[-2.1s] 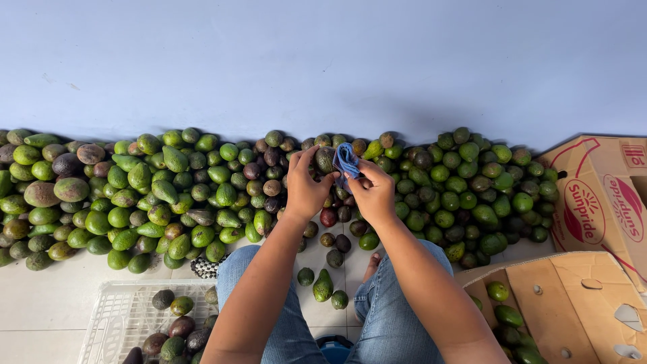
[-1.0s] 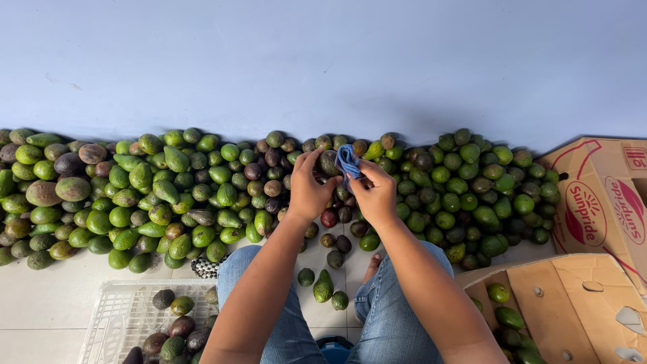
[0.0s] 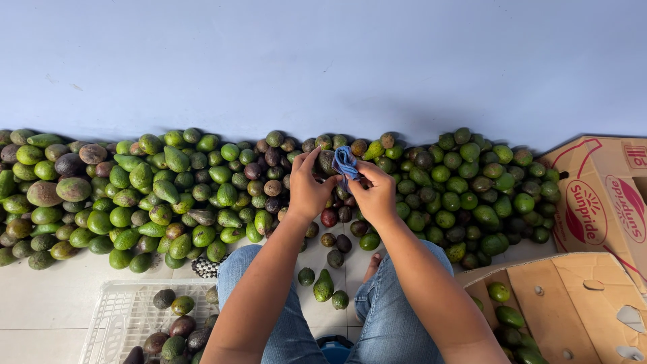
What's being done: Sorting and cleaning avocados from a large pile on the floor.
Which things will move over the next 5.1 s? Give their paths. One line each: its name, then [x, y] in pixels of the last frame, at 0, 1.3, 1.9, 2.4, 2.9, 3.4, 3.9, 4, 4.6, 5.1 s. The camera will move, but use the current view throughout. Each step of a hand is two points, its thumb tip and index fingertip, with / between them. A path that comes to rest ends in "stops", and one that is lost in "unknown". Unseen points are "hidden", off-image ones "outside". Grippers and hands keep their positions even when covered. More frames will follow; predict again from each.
dark green round avocado: [330, 163] [335, 165] [335, 166] [340, 167] [338, 167] [336, 165] [342, 169] [339, 167] [339, 169] [343, 171]
blue striped cloth: [345, 163] [353, 160] [353, 159] [355, 157] [355, 157] [351, 159] [358, 157] stops
left hand: [341, 176]/[318, 147] [345, 176]/[324, 147] [347, 179]/[325, 150] [346, 179]/[329, 149] [348, 180]/[327, 151] [344, 179]/[327, 149] [351, 184]/[331, 151] [349, 181]/[328, 150] [344, 183]/[327, 151] [351, 187]/[331, 154]
right hand: [348, 173]/[347, 163] [356, 169]/[354, 159] [357, 167]/[355, 160] [359, 167]/[356, 158] [358, 170]/[355, 161] [353, 171]/[352, 160] [362, 172]/[359, 162] [356, 171]/[354, 162] [355, 170]/[354, 159] [362, 170]/[359, 162]

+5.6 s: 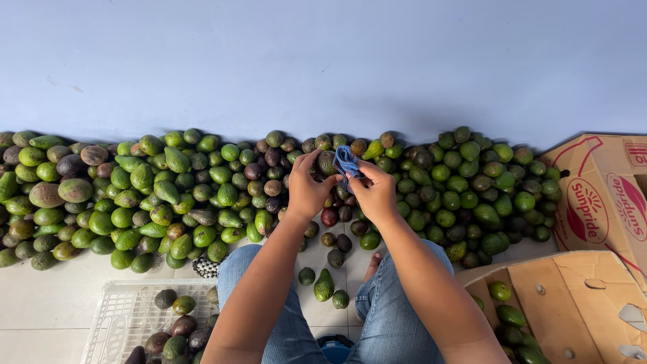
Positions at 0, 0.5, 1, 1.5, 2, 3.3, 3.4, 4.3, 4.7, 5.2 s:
dark green round avocado: [329, 163] [346, 174] [334, 162] [330, 152] [338, 151] [327, 155] [328, 156] [342, 163] stops
blue striped cloth: [346, 162] [357, 156] [401, 153] [426, 194] [417, 213] stops
left hand: [342, 175]/[317, 149] [350, 185]/[338, 154] [343, 175]/[324, 147] [338, 163]/[318, 136] [347, 163]/[326, 135] [335, 166]/[314, 144] [337, 169]/[315, 147] [337, 175]/[330, 146] stops
right hand: [347, 172]/[347, 163] [367, 171]/[360, 162] [405, 152]/[408, 147] [427, 195]/[430, 187] [422, 213]/[424, 209] [332, 179]/[343, 147] [330, 179]/[342, 149] [349, 173]/[352, 153] [340, 182]/[351, 154] [342, 181]/[351, 157]

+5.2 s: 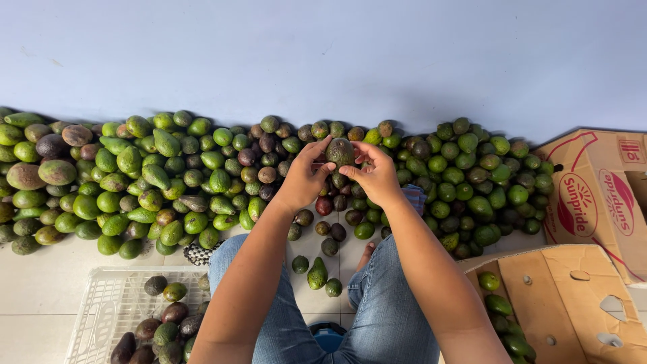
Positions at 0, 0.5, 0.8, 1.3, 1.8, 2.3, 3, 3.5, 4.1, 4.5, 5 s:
right hand: [340, 168]/[351, 144] [343, 163]/[348, 144] [341, 169]/[350, 144] [343, 166]/[352, 142] [348, 162]/[351, 144] [343, 168]/[353, 141] [341, 171]/[350, 141] [345, 168]/[350, 140] [344, 169]/[349, 144] [346, 168]/[351, 145] [352, 161]/[350, 143]

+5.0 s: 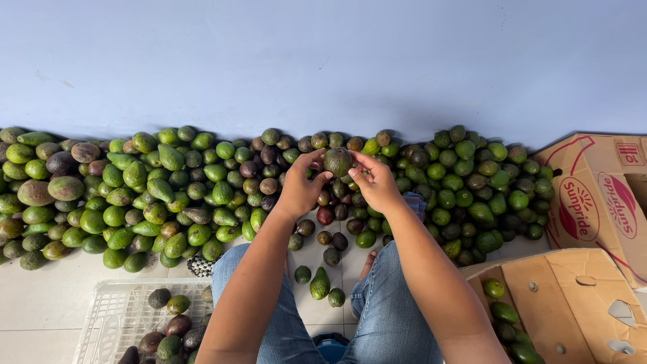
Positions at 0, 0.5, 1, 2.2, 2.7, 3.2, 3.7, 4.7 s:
right hand: [350, 170]/[348, 153] [342, 178]/[349, 153] [349, 172]/[350, 154] [346, 172]/[347, 153] [340, 179]/[347, 152] [348, 173]/[350, 156] [340, 179]/[348, 152] [341, 177]/[348, 154]

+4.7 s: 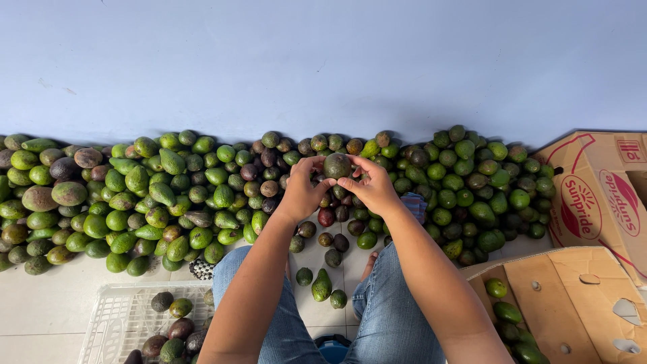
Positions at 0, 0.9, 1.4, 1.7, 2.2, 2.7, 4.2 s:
right hand: [340, 178]/[346, 156] [353, 165]/[348, 160] [349, 176]/[347, 157] [343, 183]/[347, 156] [351, 173]/[347, 157] [340, 182]/[347, 152] [343, 180]/[346, 156]

